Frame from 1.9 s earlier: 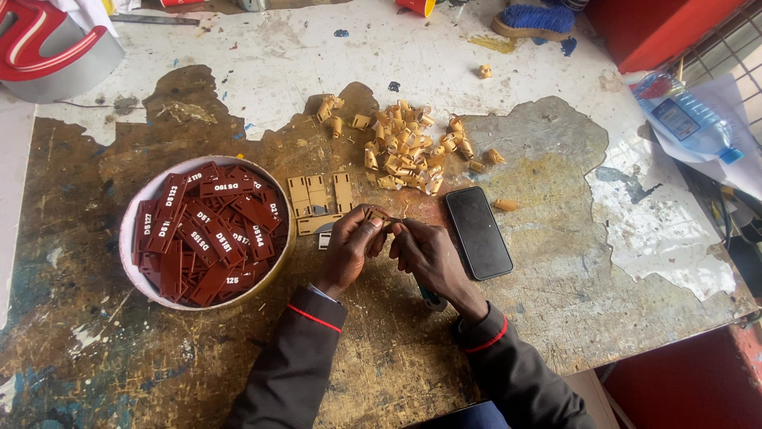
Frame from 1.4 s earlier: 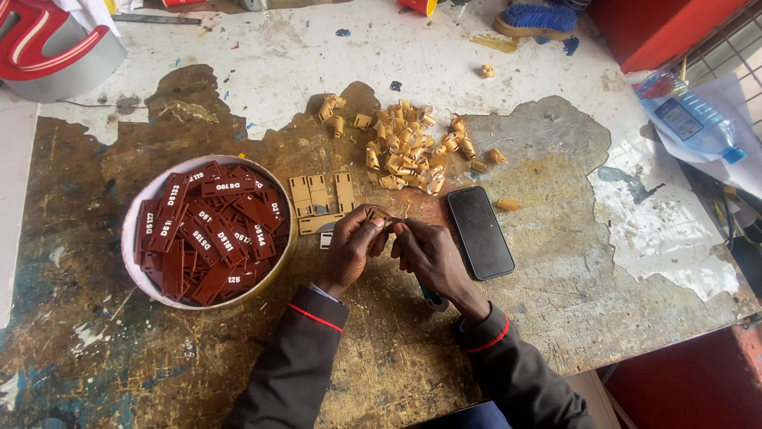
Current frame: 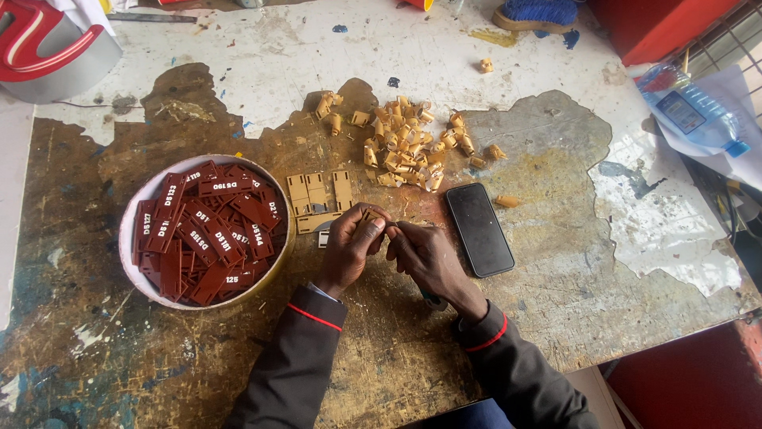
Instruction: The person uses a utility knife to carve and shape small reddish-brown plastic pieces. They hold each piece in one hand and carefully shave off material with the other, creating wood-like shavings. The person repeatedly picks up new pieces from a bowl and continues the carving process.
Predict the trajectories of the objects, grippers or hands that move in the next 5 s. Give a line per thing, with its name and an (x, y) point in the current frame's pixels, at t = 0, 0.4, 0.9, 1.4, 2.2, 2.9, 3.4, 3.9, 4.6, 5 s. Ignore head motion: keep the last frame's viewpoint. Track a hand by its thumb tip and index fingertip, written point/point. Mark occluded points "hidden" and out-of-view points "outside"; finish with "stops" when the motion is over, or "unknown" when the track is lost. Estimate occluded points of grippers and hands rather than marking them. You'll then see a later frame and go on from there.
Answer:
teal and red utility knife: (427, 292) (425, 292) (425, 292) (431, 296) (425, 264) (421, 238) (409, 234) (413, 247) (408, 243) (413, 238)
reddish-brown plastic tag: (380, 219) (378, 216) (378, 216) (379, 221) (367, 223) (391, 226) (382, 215) (380, 215) (332, 206) (344, 196)
curled tan backing paper: hidden hidden hidden hidden hidden hidden hidden (379, 239) (401, 228) hidden
left hand: (382, 221)/(390, 220) (380, 220)/(388, 218) (380, 220)/(388, 217) (383, 224)/(394, 223) (361, 208)/(390, 204) (387, 218)/(409, 209) (372, 210)/(392, 201) (373, 208)/(395, 203) (318, 190)/(341, 176) (332, 192)/(343, 177)
right hand: (388, 227)/(388, 258) (393, 228)/(381, 242) (396, 227)/(380, 238) (388, 231)/(390, 259) (404, 215)/(405, 195) (397, 220)/(397, 219) (383, 225)/(387, 209) (393, 225)/(386, 231) (406, 222)/(407, 219) (420, 209)/(452, 160)

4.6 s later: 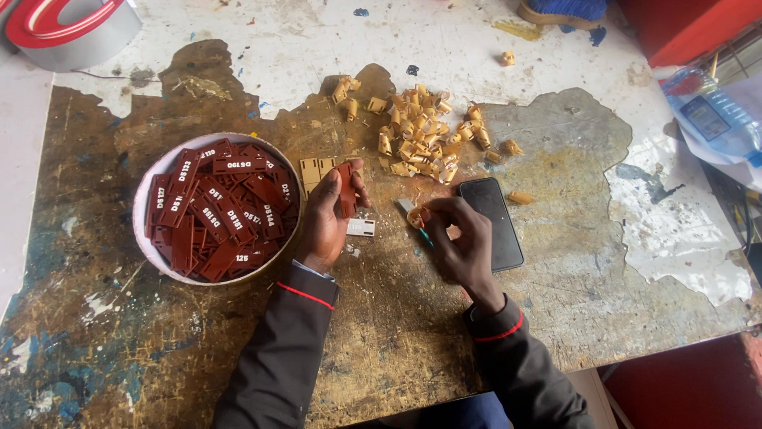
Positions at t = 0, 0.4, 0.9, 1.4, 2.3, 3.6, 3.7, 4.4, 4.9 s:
teal and red utility knife: (423, 232) (427, 228) (421, 227) (423, 224) (421, 200) (428, 177) (416, 175) (408, 169) (398, 185)
reddish-brown plastic tag: (346, 191) (359, 181) (284, 160) (211, 182) stops
set of tan paper-backed tags: (319, 172) (319, 172) (319, 172) (319, 172) (333, 180) (384, 202) (376, 203) (366, 204) (359, 200)
left hand: (334, 174)/(357, 161) (348, 177)/(359, 162) (293, 161)/(275, 133) (328, 191)/(342, 181) (377, 214)/(348, 178) (350, 198)/(363, 208) (335, 190)/(352, 202) (349, 187)/(346, 180) (344, 191)/(347, 188)
right hand: (422, 210)/(423, 208) (436, 199)/(473, 150) (413, 205)/(416, 183) (412, 238)/(416, 188) (402, 209)/(414, 182) (412, 191)/(419, 176) (398, 196)/(412, 181) (389, 197)/(400, 161) (387, 196)/(386, 176)

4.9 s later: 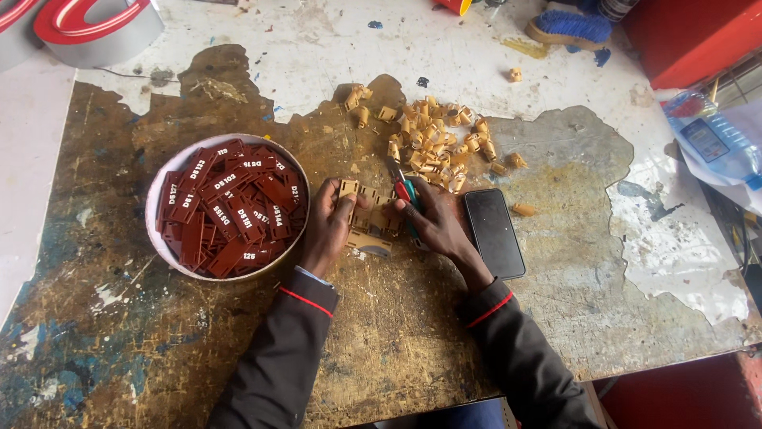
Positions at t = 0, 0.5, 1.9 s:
teal and red utility knife: (406, 193) (401, 219) (396, 238)
right hand: (394, 203)/(394, 184) (393, 230)/(386, 194) (385, 219)/(378, 202)

